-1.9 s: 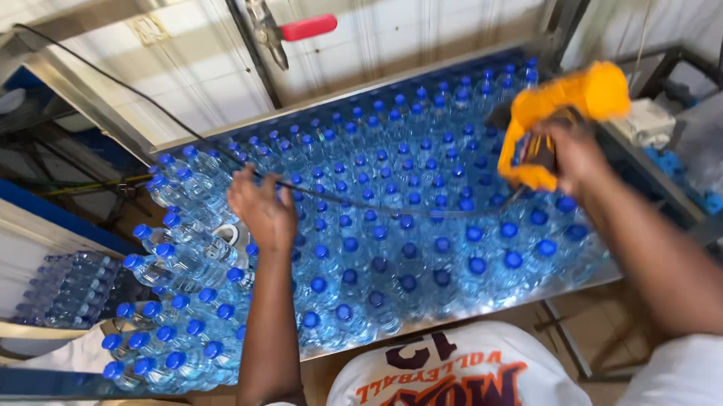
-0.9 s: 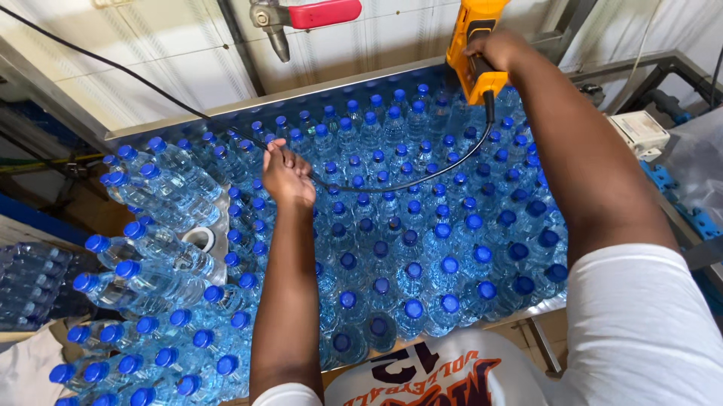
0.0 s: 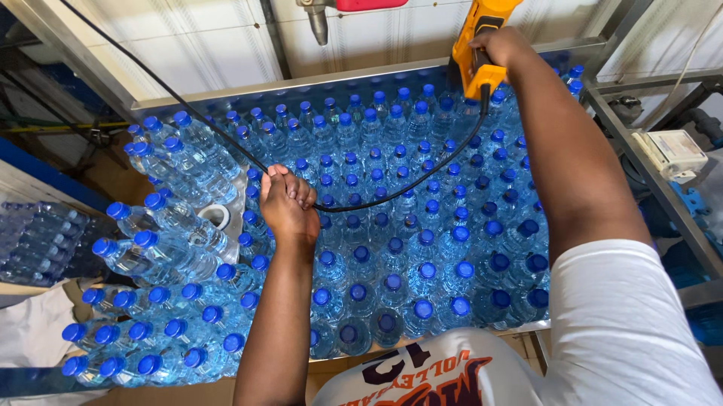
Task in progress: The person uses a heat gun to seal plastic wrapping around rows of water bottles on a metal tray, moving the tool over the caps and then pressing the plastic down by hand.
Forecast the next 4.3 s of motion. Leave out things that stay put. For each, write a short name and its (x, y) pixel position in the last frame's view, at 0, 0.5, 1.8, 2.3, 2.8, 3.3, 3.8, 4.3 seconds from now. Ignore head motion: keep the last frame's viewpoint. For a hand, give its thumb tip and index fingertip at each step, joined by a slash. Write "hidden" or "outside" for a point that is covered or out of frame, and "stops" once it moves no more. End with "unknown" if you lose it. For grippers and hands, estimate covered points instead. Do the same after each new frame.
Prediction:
yellow and black heat gun: (481, 39) (461, 41) (459, 75) (491, 58) (467, 52) (431, 52) (434, 43) (423, 40)
black power cord: (258, 164) (259, 174) (252, 183) (254, 181) (253, 185) (239, 202) (236, 205) (232, 209)
left hand: (273, 168)/(285, 174) (267, 174)/(281, 179) (256, 183)/(271, 181) (262, 179)/(272, 184) (259, 183)/(272, 185) (244, 199)/(257, 202) (240, 202)/(255, 206) (239, 207)/(250, 210)
right hand: (471, 36)/(476, 43) (453, 36)/(455, 45) (448, 87)/(456, 92) (482, 62)/(483, 66) (461, 49)/(463, 51) (426, 47)/(431, 51) (425, 45)/(434, 51) (417, 31)/(424, 35)

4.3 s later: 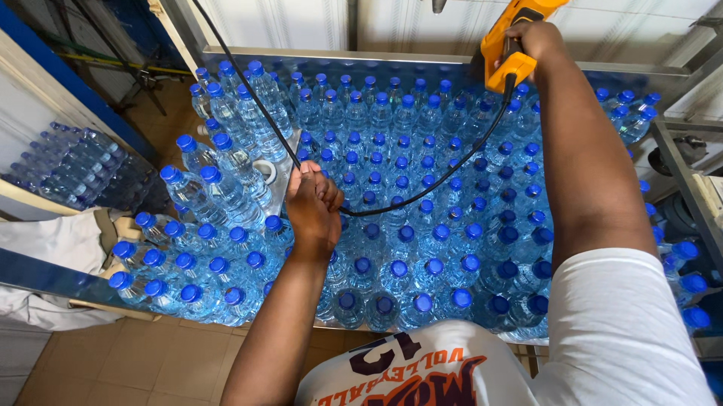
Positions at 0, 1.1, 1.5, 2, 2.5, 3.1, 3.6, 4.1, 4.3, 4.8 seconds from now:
yellow and black heat gun: (514, 36) (501, 41) (490, 43) (475, 33) (454, 31) (462, 50) (450, 52) (459, 100) (547, 173) outside
black power cord: (299, 167) (290, 170) (287, 170) (291, 179) (287, 182) (293, 180) (289, 181) (257, 219) (246, 257) (352, 235)
left hand: (306, 166)/(317, 171) (298, 173)/(308, 174) (297, 174)/(305, 177) (302, 186)/(310, 185) (299, 188)/(305, 187) (301, 182)/(311, 183) (298, 184)/(306, 186) (250, 192)/(265, 192) (218, 201)/(250, 189) (344, 205)/(353, 157)
right hand: (512, 25)/(515, 32) (494, 44)/(500, 49) (484, 44)/(487, 47) (468, 33)/(471, 37) (451, 25)/(455, 31) (457, 51)/(460, 54) (445, 52)/(452, 57) (450, 117)/(450, 114) (548, 211)/(531, 195) outside

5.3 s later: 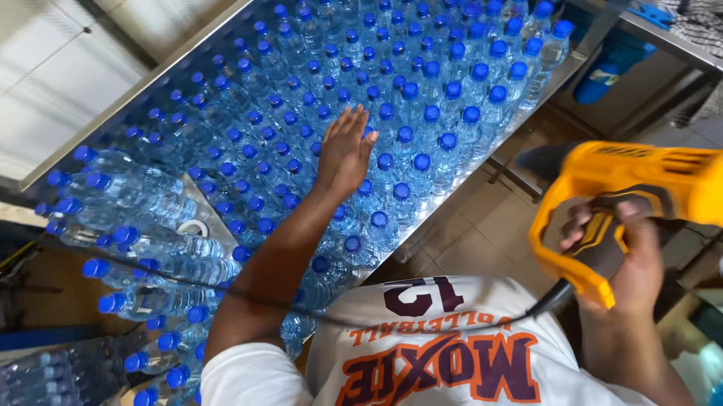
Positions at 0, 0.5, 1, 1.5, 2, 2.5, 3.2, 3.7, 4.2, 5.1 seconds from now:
yellow and black heat gun: (616, 197) (512, 199) (480, 139) (523, 184) (527, 113) (467, 51) (496, 56) (510, 92) (546, 78) outside
black power cord: (277, 304) (247, 334) (247, 330) (263, 337) (277, 310) (287, 254) (307, 274) (300, 281) (333, 275) (315, 115)
left hand: (375, 132)/(366, 109) (384, 124)/(382, 101) (376, 119)/(376, 102) (387, 126)/(384, 101) (393, 122)/(391, 110) (380, 110)/(396, 80) (401, 59)/(407, 59) (533, 111)/(533, 87) (515, 135)/(542, 102) (395, 90)/(395, 90)
right hand: (622, 208)/(619, 213) (510, 227)/(485, 228) (476, 169)/(459, 169) (523, 214)/(498, 210) (531, 127)/(496, 143) (468, 34)/(455, 52) (488, 64)/(466, 92) (520, 94)/(498, 110) (563, 111)/(591, 1) (550, 23)/outside

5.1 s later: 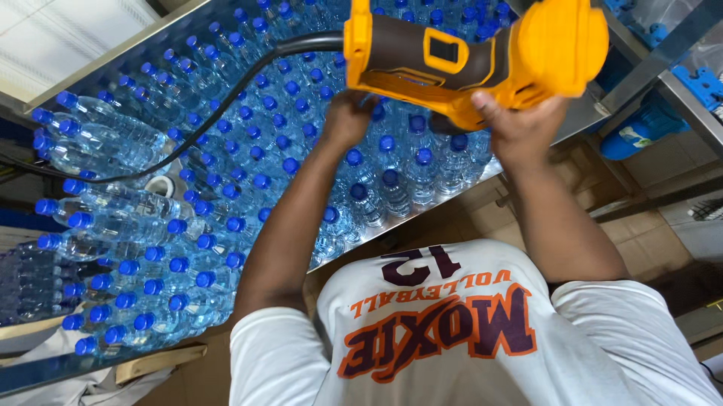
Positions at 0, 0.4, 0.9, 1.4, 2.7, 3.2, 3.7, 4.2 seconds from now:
yellow and black heat gun: (480, 62) (473, 37) outside (507, 34) outside (495, 24) (629, 76) (613, 37)
black power cord: (192, 138) (188, 93) (191, 75) (226, 113) (272, 27) (241, 91) (284, 44) (299, 28)
left hand: (369, 102)/(371, 100) (399, 88)/(407, 83) (387, 93)/(380, 69) (387, 45)/(380, 59) (408, 92)/(423, 62) (445, 83)/(447, 88) (442, 57)/(434, 61) (475, 34)/(483, 39)
right hand: (482, 95)/(526, 48) (468, 62)/(511, 21) (461, 19)/outside (504, 62)/(544, 9) outside (485, 41)/(511, 3) (592, 100)/(659, 49) (587, 59)/(642, 10)

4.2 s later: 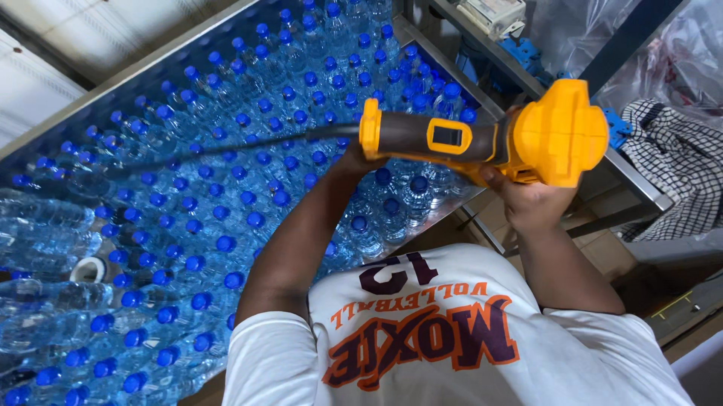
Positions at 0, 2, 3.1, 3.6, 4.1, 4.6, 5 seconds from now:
yellow and black heat gun: (497, 141) (475, 88) (474, 17) (445, 15) (540, 127) (559, 97) (535, 36)
black power cord: (192, 156) (180, 138) (190, 38) (134, 96) (259, 186) (257, 104) (243, 56)
left hand: (389, 117)/(396, 122) (380, 109)/(384, 105) (403, 141)/(391, 134) (396, 141)/(388, 136) (418, 112)/(420, 109) (421, 94)/(428, 90) (429, 93)/(437, 88)
right hand: (479, 159)/(515, 120) (464, 120)/(498, 76) (482, 39)/outside (457, 33)/outside (542, 139)/(588, 70) (554, 123)/(590, 73) (539, 64)/(605, 4)

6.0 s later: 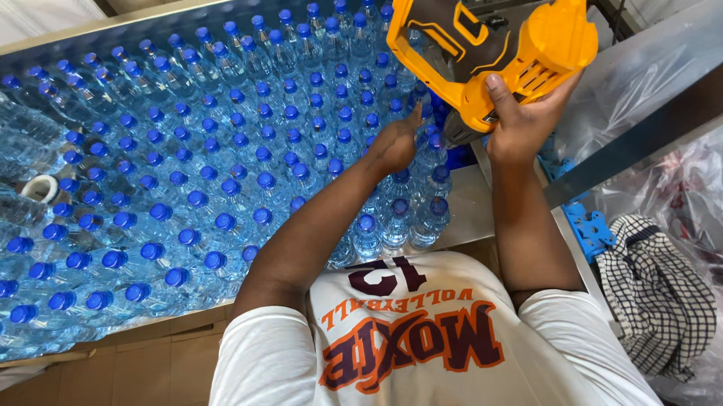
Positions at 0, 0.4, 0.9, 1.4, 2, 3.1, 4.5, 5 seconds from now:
yellow and black heat gun: (497, 56) (476, 54) (447, 172) (452, 177) (467, 159) (455, 46) (291, 50) hidden
black power cord: hidden hidden (153, 120) (162, 86) (94, 112) (163, 9) hidden hidden
left hand: (406, 133)/(418, 100) (393, 136)/(395, 90) (448, 155)/(437, 152) (395, 166)/(400, 144) (380, 166)/(382, 130) (391, 46)/(369, 40) (301, 54)/(255, 44) unknown
right hand: (497, 75)/(574, 41) (493, 39)/(566, 9) (451, 195)/(532, 134) (452, 219)/(540, 161) (442, 281)/(541, 258) (538, 181)/(536, 191) (322, 51)/(336, 23) unknown

